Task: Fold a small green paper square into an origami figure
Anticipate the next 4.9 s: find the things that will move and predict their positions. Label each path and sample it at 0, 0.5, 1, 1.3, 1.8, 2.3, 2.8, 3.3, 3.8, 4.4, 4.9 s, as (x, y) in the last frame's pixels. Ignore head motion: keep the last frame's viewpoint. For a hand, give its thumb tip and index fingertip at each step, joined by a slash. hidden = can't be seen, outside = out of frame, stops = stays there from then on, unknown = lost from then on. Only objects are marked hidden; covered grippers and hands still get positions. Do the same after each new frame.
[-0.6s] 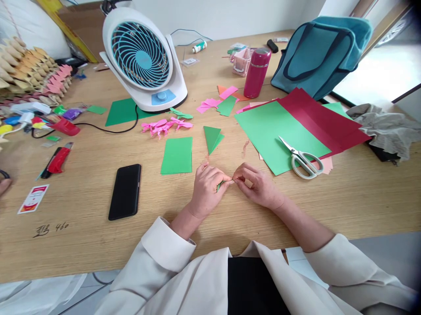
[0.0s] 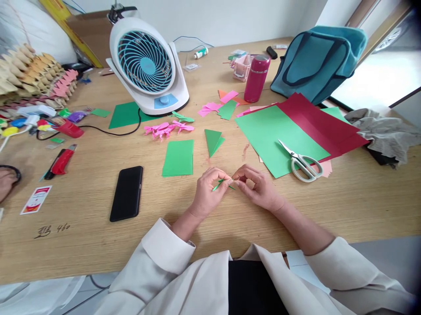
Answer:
small green origami figure: (223, 183) (226, 178) (228, 177) (229, 178) (229, 177) (235, 184) (237, 187) (231, 180) stops
left hand: (232, 179)/(229, 183) (232, 178)/(232, 173) (232, 179)/(227, 181) (233, 180)/(229, 181) (231, 178)/(228, 180) (224, 181)/(239, 171) (236, 188)/(235, 184) (232, 182)/(231, 179) stops
right hand: (235, 183)/(233, 183) (230, 182)/(233, 184) (232, 181)/(232, 181) (234, 178)/(234, 179) (232, 179)/(232, 179) (237, 185)/(237, 191) (237, 185)/(233, 190) (235, 183)/(236, 184) (232, 180)/(234, 183) (231, 181)/(236, 185) (232, 182)/(234, 178)

